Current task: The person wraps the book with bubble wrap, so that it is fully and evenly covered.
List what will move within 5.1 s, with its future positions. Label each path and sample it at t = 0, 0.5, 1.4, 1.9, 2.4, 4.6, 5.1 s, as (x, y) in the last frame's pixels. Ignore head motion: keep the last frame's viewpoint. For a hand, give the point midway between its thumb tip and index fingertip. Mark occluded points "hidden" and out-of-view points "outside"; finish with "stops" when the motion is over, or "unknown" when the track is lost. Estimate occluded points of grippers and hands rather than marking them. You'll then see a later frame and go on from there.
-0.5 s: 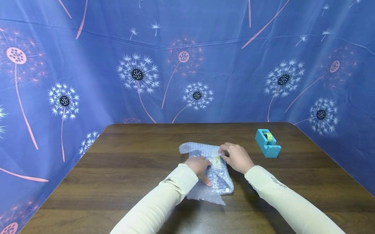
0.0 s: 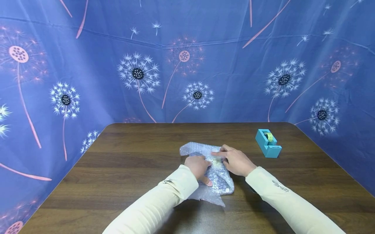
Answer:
right hand: (222, 159) (222, 160) (233, 156) (272, 143) unknown

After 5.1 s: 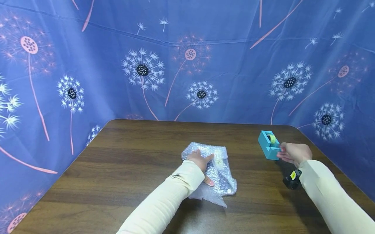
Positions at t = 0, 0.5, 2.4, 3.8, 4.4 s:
right hand: (288, 150) (289, 153) (282, 166) (218, 157) (217, 158)

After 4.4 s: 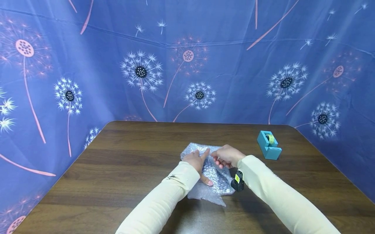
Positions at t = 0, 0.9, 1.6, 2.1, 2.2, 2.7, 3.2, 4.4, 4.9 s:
right hand: (217, 158) (216, 160) (218, 165) (221, 166) stops

